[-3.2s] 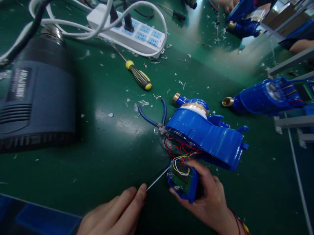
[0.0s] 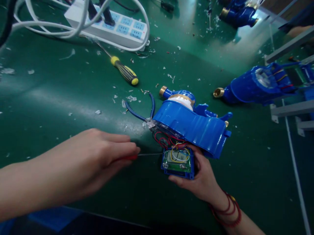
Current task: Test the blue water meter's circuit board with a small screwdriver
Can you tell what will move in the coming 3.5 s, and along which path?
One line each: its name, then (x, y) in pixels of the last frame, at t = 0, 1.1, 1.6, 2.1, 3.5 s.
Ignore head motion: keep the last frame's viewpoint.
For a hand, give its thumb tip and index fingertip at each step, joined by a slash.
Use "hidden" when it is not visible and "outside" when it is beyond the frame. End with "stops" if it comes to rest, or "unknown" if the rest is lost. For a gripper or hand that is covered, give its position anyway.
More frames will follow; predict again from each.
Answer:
small red-handled screwdriver: (137, 155) hidden (141, 172) hidden (142, 182)

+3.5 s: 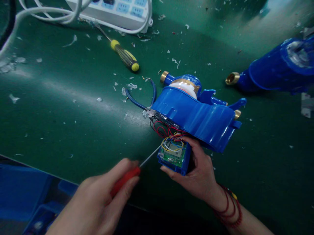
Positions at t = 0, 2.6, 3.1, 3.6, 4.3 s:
small red-handled screwdriver: (138, 169) hidden hidden hidden (132, 143)
green circuit board in blue housing: (174, 155) (178, 164) (179, 163) (180, 161) (180, 160)
right hand: (164, 169)/(177, 139) (169, 182)/(182, 150) (171, 178)/(184, 145) (172, 177)/(190, 142) (172, 171)/(190, 143)

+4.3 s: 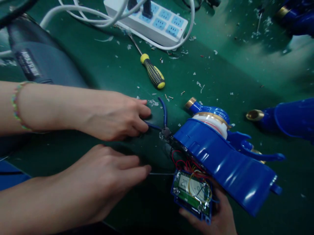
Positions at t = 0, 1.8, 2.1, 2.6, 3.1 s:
small red-handled screwdriver: (149, 173) (148, 193) (149, 191) (165, 185) (149, 179)
left hand: (135, 178)/(150, 178) (134, 214)/(148, 199) (132, 209)/(148, 194) (124, 186)/(155, 187) (141, 186)/(148, 188)
right hand: (184, 210)/(203, 174) (180, 205)/(197, 174) stops

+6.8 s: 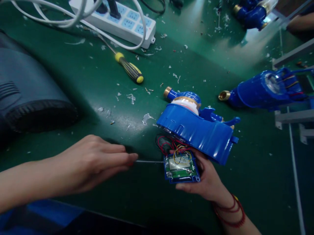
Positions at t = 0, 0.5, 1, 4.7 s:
small red-handled screwdriver: (136, 161) (135, 167) (134, 172) (135, 183)

